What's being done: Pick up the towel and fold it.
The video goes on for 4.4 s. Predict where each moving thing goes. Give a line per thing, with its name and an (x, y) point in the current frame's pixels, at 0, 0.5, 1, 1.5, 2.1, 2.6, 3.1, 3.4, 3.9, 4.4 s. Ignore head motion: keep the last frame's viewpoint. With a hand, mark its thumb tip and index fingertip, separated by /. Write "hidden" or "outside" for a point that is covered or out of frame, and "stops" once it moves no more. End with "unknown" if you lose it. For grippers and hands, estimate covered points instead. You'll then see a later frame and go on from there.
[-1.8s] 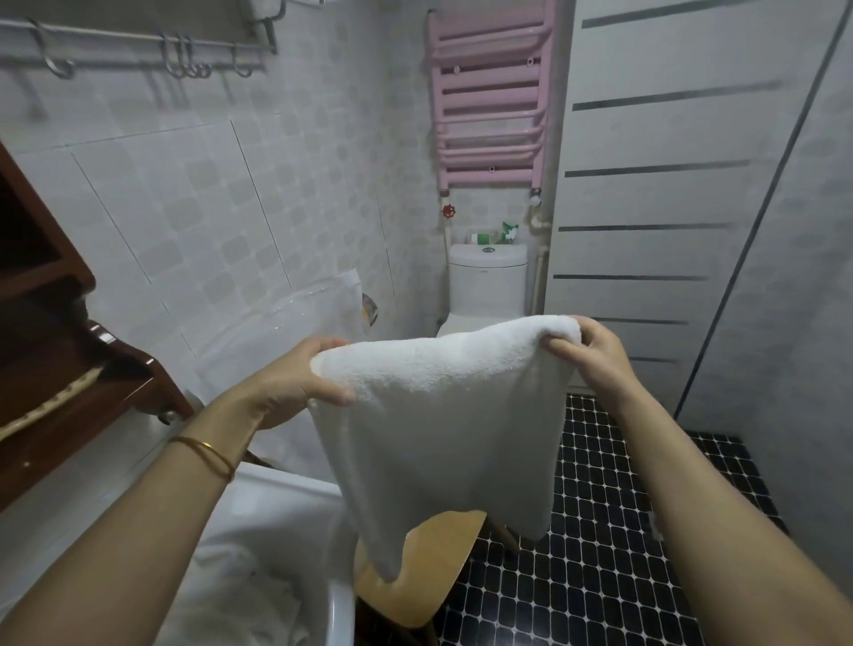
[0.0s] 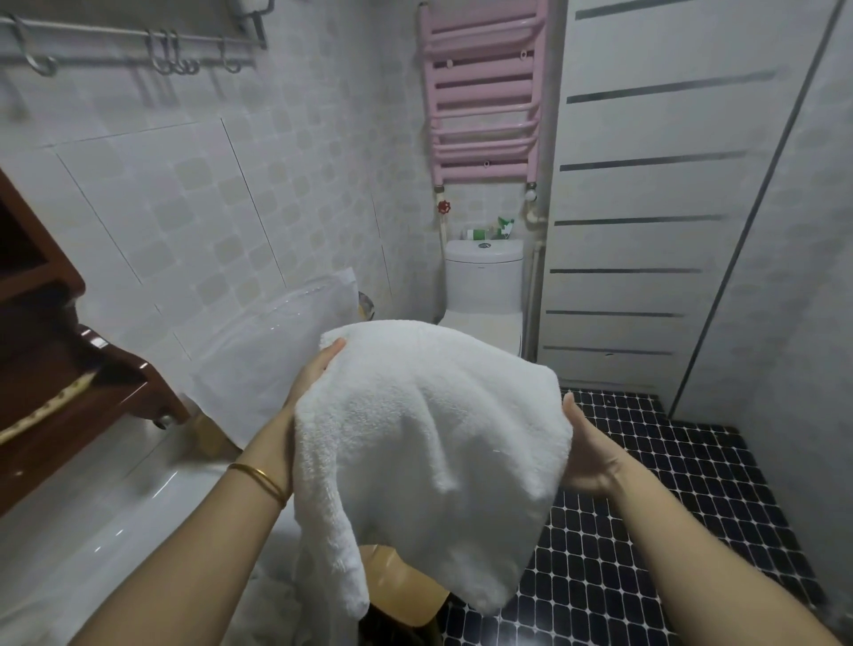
white towel: (429, 446) (439, 441) (337, 431) (257, 414) (298, 537) (318, 541) (329, 541) (328, 534) (332, 552) (332, 544)
left hand: (345, 343)/(359, 355) (337, 358)/(353, 379) (219, 400)/(233, 411) (158, 466)/(163, 445) (189, 554)/(208, 582) (218, 553)/(241, 589) (228, 557)/(267, 609) (230, 547)/(255, 573) (234, 509)/(224, 529) (264, 513)/(268, 484)

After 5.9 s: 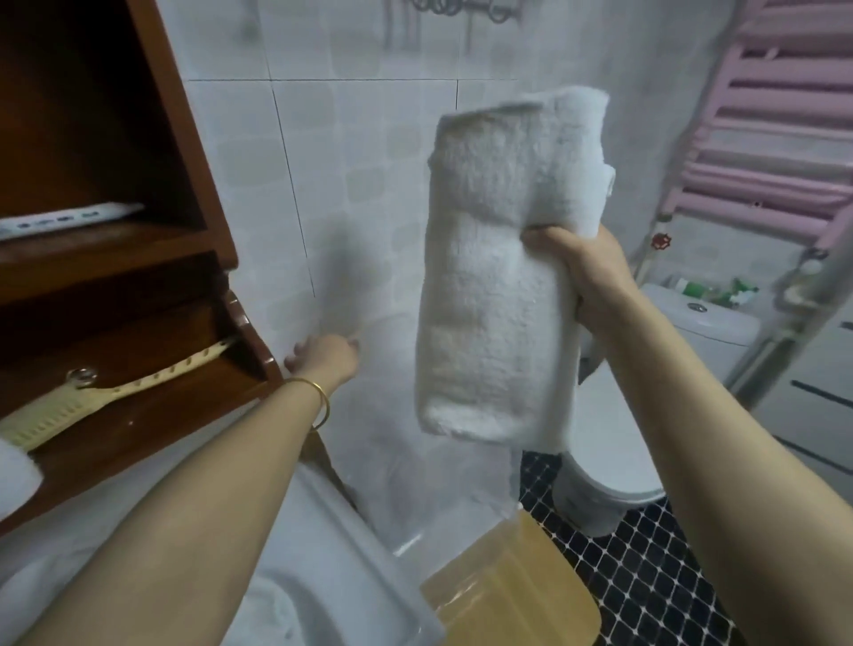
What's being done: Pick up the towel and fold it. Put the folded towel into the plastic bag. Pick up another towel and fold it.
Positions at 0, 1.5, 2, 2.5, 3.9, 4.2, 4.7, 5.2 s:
white towel: (507, 273) (425, 452) (446, 498) (472, 555) stops
clear plastic bag: (407, 459) (465, 422) (459, 443) (456, 445) (434, 435) (454, 425) stops
white towel with embroidery: (267, 613) (267, 613) (267, 613) (267, 613) (267, 613) (267, 613) (267, 613) outside
left hand: (349, 338)/(336, 350) (352, 384)/(353, 341) (347, 397)/(358, 353) (339, 370)/(351, 342) (340, 370)/(337, 340) (233, 534)/(246, 514) outside outside
right hand: (525, 236)/(536, 214) (420, 403)/(416, 404) unknown

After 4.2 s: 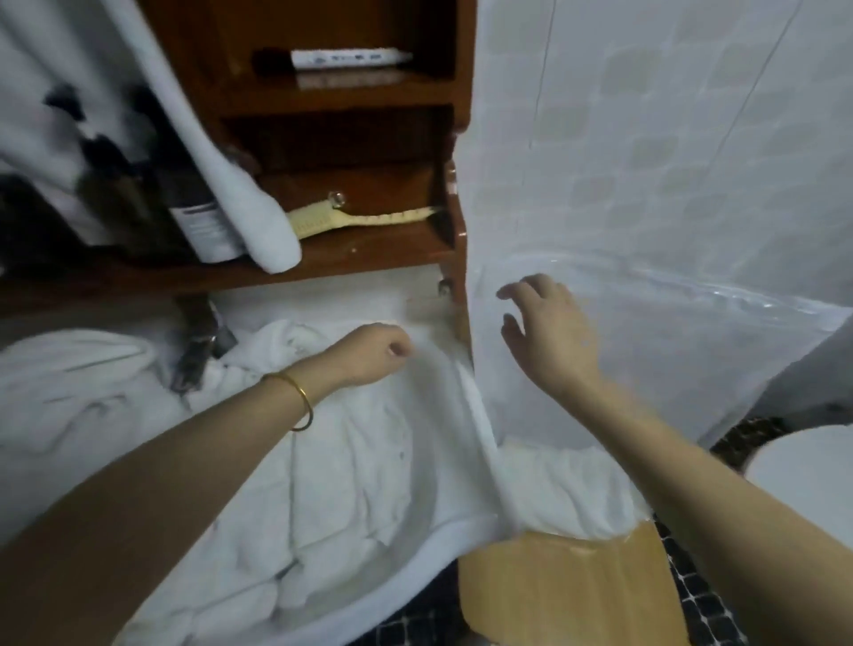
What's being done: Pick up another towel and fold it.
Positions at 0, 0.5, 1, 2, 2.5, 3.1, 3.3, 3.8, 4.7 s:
white towel with embroidery: (327, 486) (327, 486) (298, 478) (335, 430) (412, 469) (394, 460) (402, 456) (429, 474) (386, 494)
left hand: (399, 355)/(410, 349) (278, 419)/(286, 420) (199, 406)/(218, 393) (259, 363)/(256, 349) (374, 401)/(382, 372) (404, 233)/(400, 261) (371, 387)/(410, 309) (370, 384)/(380, 392) (328, 405)/(341, 362)
right hand: (512, 313)/(506, 291) (324, 496)/(354, 447) (314, 453)/(313, 458) (414, 309)/(408, 307) (755, 269)/(723, 257) (399, 349)/(415, 357) (444, 347)/(444, 351) (582, 322)/(558, 325) (447, 426)/(464, 385)

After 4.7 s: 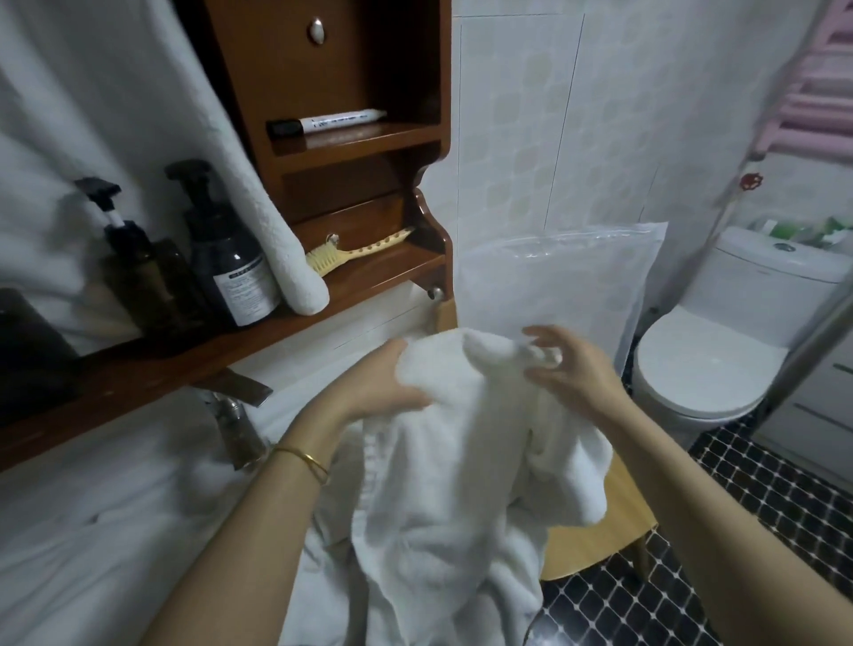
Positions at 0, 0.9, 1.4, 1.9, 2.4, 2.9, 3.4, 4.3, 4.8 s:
white towel with embroidery: (453, 486) (490, 467) (476, 469) (472, 404) (474, 480) (445, 524) (447, 524) (447, 517) (441, 411)
left hand: (436, 392)/(424, 357) (477, 294)/(475, 309) (514, 348)/(500, 276) (396, 185)/(407, 162) (443, 336)/(421, 326) (418, 412)/(410, 399) (391, 398)/(383, 344) (417, 368)/(421, 356) (425, 160)/(456, 159)
right hand: (526, 366)/(521, 334) (547, 345)/(548, 334) (537, 341)/(546, 325) (570, 338)/(583, 334) (548, 366)/(532, 361) (444, 409)/(470, 418) (443, 379)/(437, 385) (427, 363)/(444, 372) (441, 232)/(437, 236)

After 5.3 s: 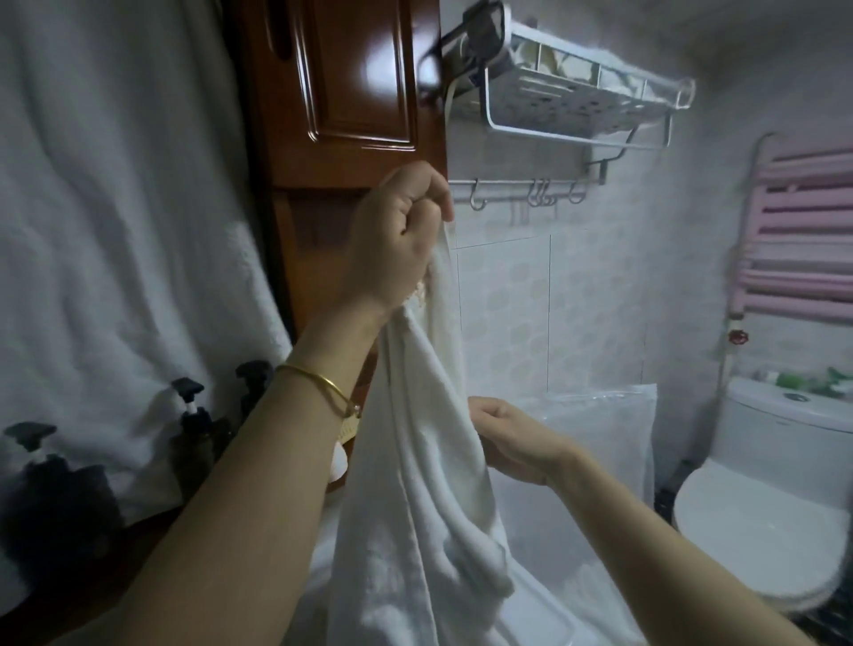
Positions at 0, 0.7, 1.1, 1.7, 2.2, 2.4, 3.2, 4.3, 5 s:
white towel with embroidery: (420, 486) (459, 502) (510, 558) (478, 545) (463, 547) (473, 541) (488, 629) (449, 599) (447, 599)
left hand: (421, 210)/(446, 221) (378, 274)/(378, 299) (496, 392)/(495, 367) (416, 338)/(434, 336) (390, 330)/(397, 332) (396, 333)/(398, 338) (477, 482)/(493, 485) (391, 409)/(417, 412) (384, 414)/(408, 420)
right hand: (439, 411)/(436, 438) (530, 375)/(545, 397) (503, 399)/(503, 390) (527, 466)/(547, 473) (581, 497)/(601, 513) (561, 488)/(556, 451) (497, 510)/(507, 509) (532, 540)/(528, 509) (549, 530)/(558, 529)

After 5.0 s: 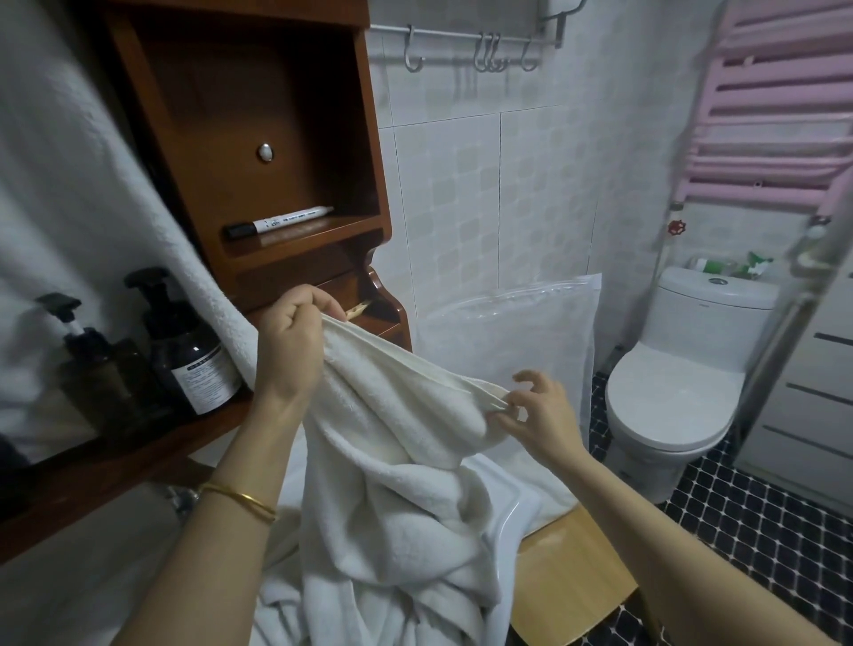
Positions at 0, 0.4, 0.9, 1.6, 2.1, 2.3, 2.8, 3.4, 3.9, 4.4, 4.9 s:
white towel with embroidery: (400, 486) (398, 480) (407, 472) (703, 417) outside outside outside outside outside outside (821, 627)
left hand: (313, 313)/(341, 318) (323, 312)/(348, 318) (328, 300)/(354, 303) (595, 226)/(624, 191) outside outside outside outside outside (843, 253)/(827, 244) (647, 370)/(673, 378)
right hand: (498, 414)/(506, 413) (507, 408)/(505, 414) (534, 399)/(519, 402) outside unknown

